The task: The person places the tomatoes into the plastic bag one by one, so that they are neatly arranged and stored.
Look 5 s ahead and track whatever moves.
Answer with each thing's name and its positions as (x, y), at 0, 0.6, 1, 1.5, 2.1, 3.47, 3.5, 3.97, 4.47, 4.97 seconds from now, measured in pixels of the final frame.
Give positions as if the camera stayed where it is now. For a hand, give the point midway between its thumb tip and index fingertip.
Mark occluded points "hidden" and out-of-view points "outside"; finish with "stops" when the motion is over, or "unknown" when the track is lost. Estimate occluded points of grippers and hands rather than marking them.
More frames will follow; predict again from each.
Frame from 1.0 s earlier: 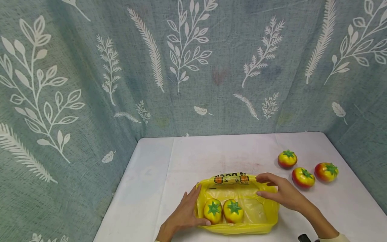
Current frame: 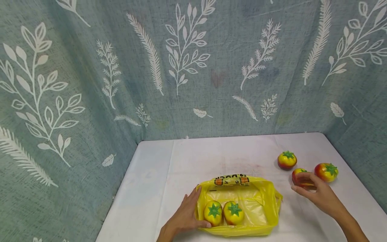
right hand: (285, 181) (299, 179) (309, 179) (318, 174) (326, 171) (329, 170) (329, 170) (327, 168) stops

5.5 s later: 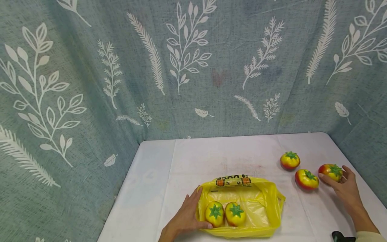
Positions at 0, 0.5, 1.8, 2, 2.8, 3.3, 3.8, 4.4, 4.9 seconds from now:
red and yellow tomato: (330, 173) (330, 173) (330, 172) (330, 173) (325, 170) (319, 170) (310, 171) (303, 174) (298, 178)
right hand: (326, 169) (326, 168) (325, 168) (325, 168) (320, 164) (311, 164) (301, 166) (293, 171) (287, 175)

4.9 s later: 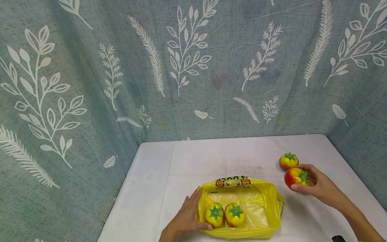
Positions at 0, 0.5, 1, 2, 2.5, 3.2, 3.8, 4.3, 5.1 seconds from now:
red and yellow tomato: (296, 179) (291, 182) (285, 186) (276, 194) (273, 197) (269, 201) (265, 204) (262, 205) (259, 210)
right hand: (286, 175) (280, 179) (273, 182) (263, 192) (259, 195) (255, 199) (251, 203) (249, 205) (246, 210)

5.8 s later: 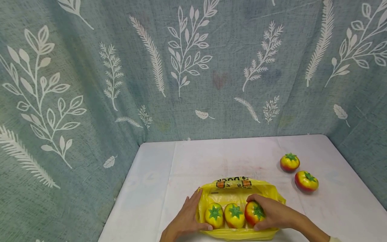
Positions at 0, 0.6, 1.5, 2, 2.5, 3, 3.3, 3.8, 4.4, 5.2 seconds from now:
right hand: (242, 213) (241, 214) (243, 208) (256, 197) (278, 182) (299, 172) (305, 172) (309, 174) (308, 178) (301, 179)

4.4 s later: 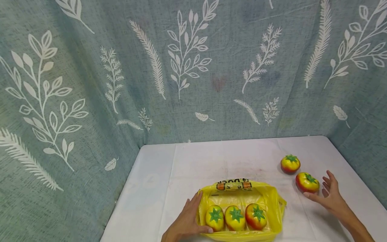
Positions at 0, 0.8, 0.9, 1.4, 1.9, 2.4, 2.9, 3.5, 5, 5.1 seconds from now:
red and yellow tomato: (308, 183) (308, 183) (308, 183) (307, 183) (306, 183) (304, 183) (299, 179) (290, 178) (263, 179) (261, 180)
right hand: (308, 179) (302, 180) (301, 180) (298, 180) (297, 181) (295, 179) (289, 177) (279, 177) (253, 177) (251, 177)

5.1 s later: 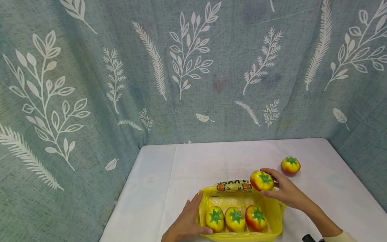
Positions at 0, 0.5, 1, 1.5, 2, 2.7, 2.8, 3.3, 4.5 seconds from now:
red and yellow tomato: (262, 181) (256, 183) (250, 185) (245, 186) (240, 188) (232, 191) (232, 192) (226, 194) (217, 196)
right hand: (252, 179) (246, 181) (240, 183) (235, 185) (229, 185) (221, 191) (221, 192) (215, 195) (207, 196)

